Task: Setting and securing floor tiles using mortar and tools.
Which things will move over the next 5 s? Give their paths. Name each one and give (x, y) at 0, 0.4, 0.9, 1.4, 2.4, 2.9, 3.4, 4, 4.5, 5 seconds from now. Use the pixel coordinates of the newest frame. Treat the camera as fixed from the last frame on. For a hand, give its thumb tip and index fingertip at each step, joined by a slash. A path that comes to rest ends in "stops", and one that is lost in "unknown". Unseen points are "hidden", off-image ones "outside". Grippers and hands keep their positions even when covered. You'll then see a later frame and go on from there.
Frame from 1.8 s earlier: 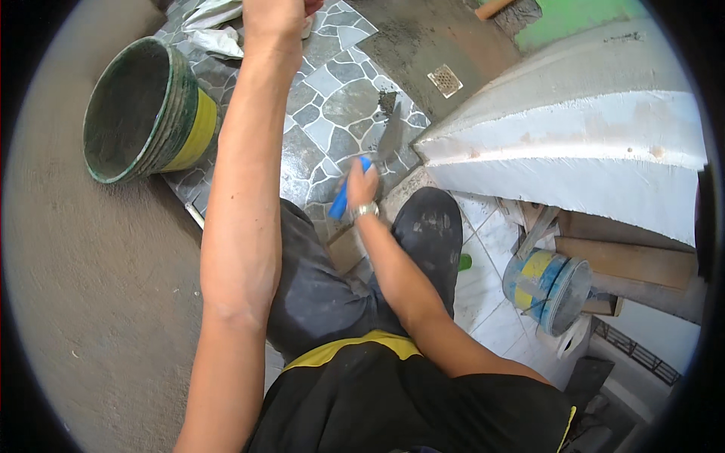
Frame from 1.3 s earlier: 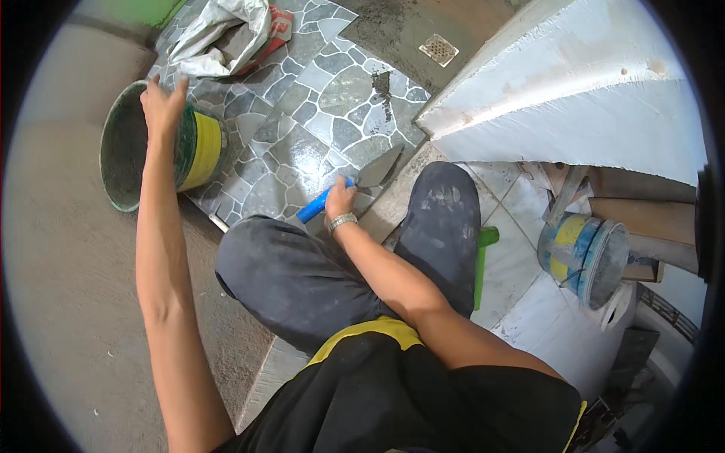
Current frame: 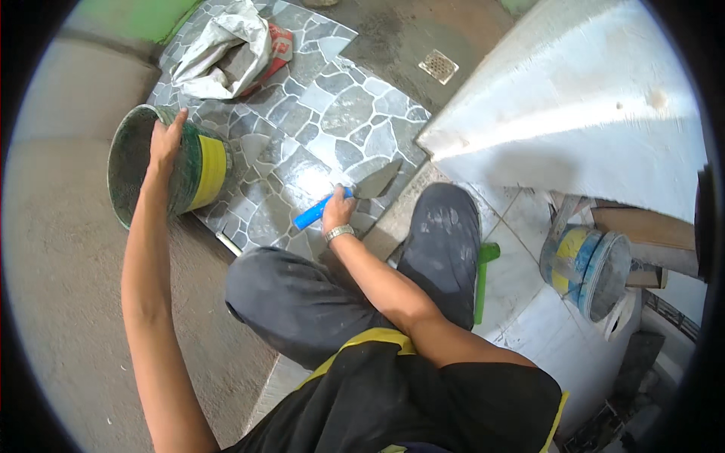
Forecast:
blue-handled trowel: (351, 193) (357, 77) (384, 66) (422, 41) (431, 68) (431, 58) (396, 54) (390, 71) (388, 76) (397, 72)
right hand: (340, 178)/(336, 190) (347, 80)/(357, 88) (373, 74)/(386, 73) (423, 55)/(421, 50) (438, 64)/(434, 62) (444, 56)/(434, 50) (393, 53)/(406, 53) (389, 78)/(402, 75) (389, 84)/(399, 79) (396, 80)/(406, 77)

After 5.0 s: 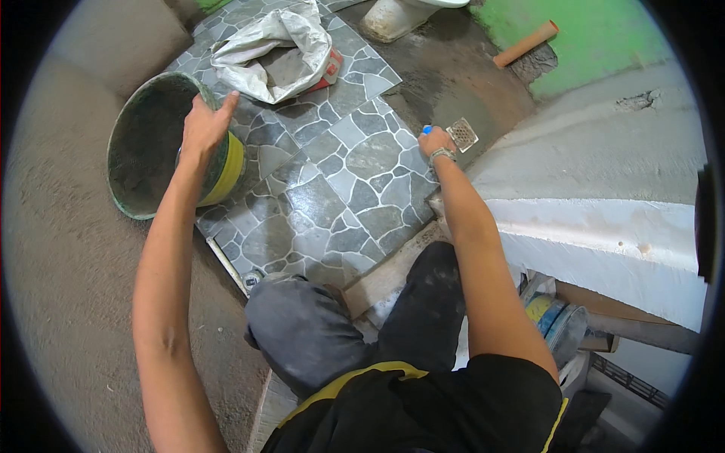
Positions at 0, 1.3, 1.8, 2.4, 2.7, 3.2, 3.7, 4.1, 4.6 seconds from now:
blue-handled trowel: (426, 129) (435, 92) (418, 96) (421, 108) (421, 96) (446, 81) (415, 63) (414, 65) (430, 68)
right hand: (424, 137)/(431, 136) (436, 97)/(441, 96) (423, 105)/(427, 104) (420, 113)/(428, 110) (424, 98)/(431, 94) (445, 89)/(452, 85) (419, 74)/(423, 67) (422, 68)/(423, 66) (438, 73)/(438, 69)

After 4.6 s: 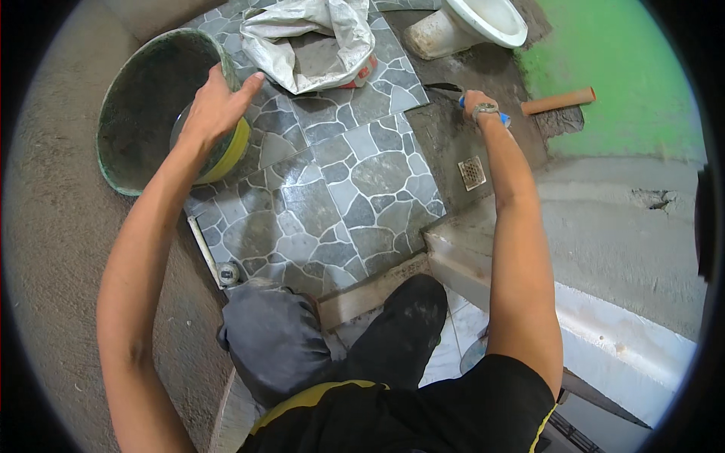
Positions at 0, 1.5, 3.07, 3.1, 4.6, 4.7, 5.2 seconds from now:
blue-handled trowel: (461, 99) (465, 115) (456, 126) (456, 128) (432, 190) (433, 191) (429, 180)
right hand: (468, 107)/(468, 102) (458, 123)/(466, 124) (447, 124)/(456, 131) (445, 128)/(453, 136) (423, 181)/(420, 189) (425, 184)/(422, 192) (420, 168)/(414, 173)

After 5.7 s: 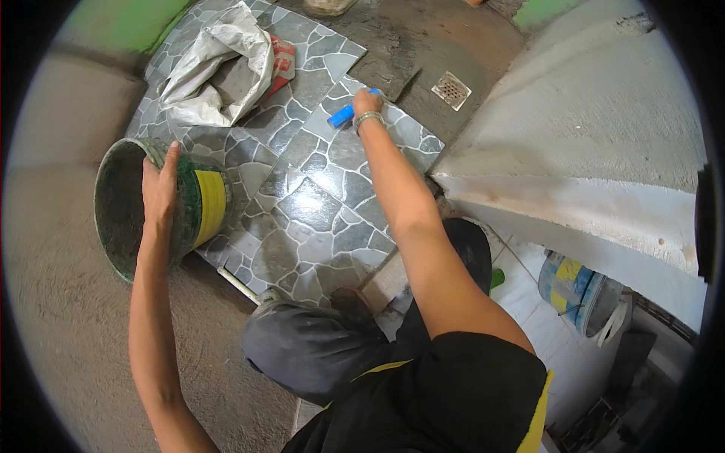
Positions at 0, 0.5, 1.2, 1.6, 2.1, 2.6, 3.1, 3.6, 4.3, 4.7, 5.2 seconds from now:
blue-handled trowel: (376, 94) (392, 93) (391, 89) (404, 101) (401, 114) (411, 84) (405, 94) (398, 99) (384, 46) (415, 55) (394, 74)
right hand: (362, 89)/(366, 98) (381, 94)/(389, 101) (378, 90)/(383, 97) (396, 107)/(408, 104) (399, 126)/(408, 118) (406, 97)/(416, 93) (401, 106)/(411, 100) (382, 99)/(389, 105) (372, 35)/(368, 40) (399, 45)/(402, 50) (385, 77)/(396, 79)

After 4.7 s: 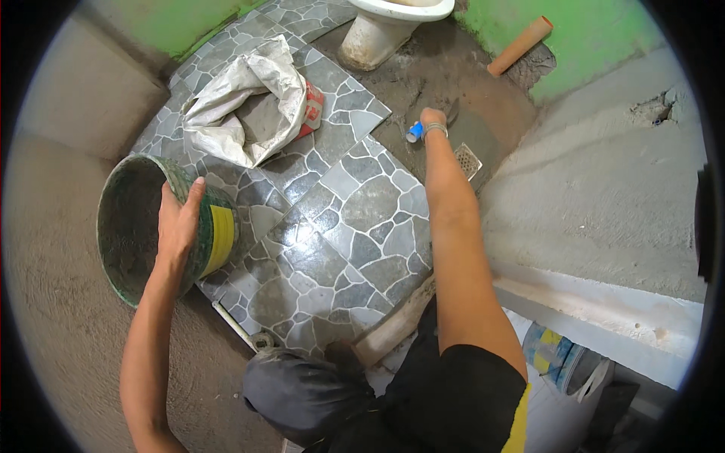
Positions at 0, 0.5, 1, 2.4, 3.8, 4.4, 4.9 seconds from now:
blue-handled trowel: (434, 121) (413, 140) (414, 170) (420, 156) (407, 103) (411, 113) (405, 126)
right hand: (421, 109)/(422, 114) (405, 143)/(414, 145) (412, 179)/(421, 175) (417, 170)/(426, 165) (398, 95)/(393, 99) (406, 120)/(414, 118) (406, 134)/(411, 128)

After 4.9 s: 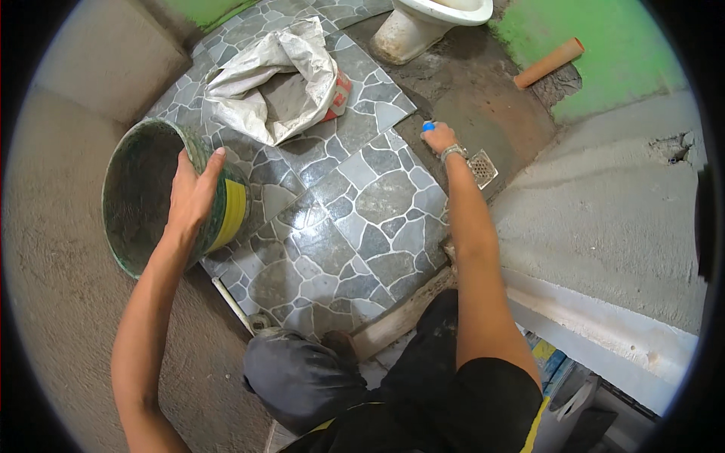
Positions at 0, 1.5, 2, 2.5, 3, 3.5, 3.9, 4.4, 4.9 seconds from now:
blue-handled trowel: (427, 125) (436, 92) (436, 104) (429, 104) (439, 110) (451, 98) (440, 97) (457, 104) (459, 92)
right hand: (428, 132)/(433, 127) (428, 95)/(431, 97) (428, 112)/(437, 106) (427, 115)/(433, 104) (436, 119)/(442, 110) (447, 104)/(455, 103) (438, 101)/(445, 102) (455, 105)/(464, 102) (456, 94)/(465, 93)

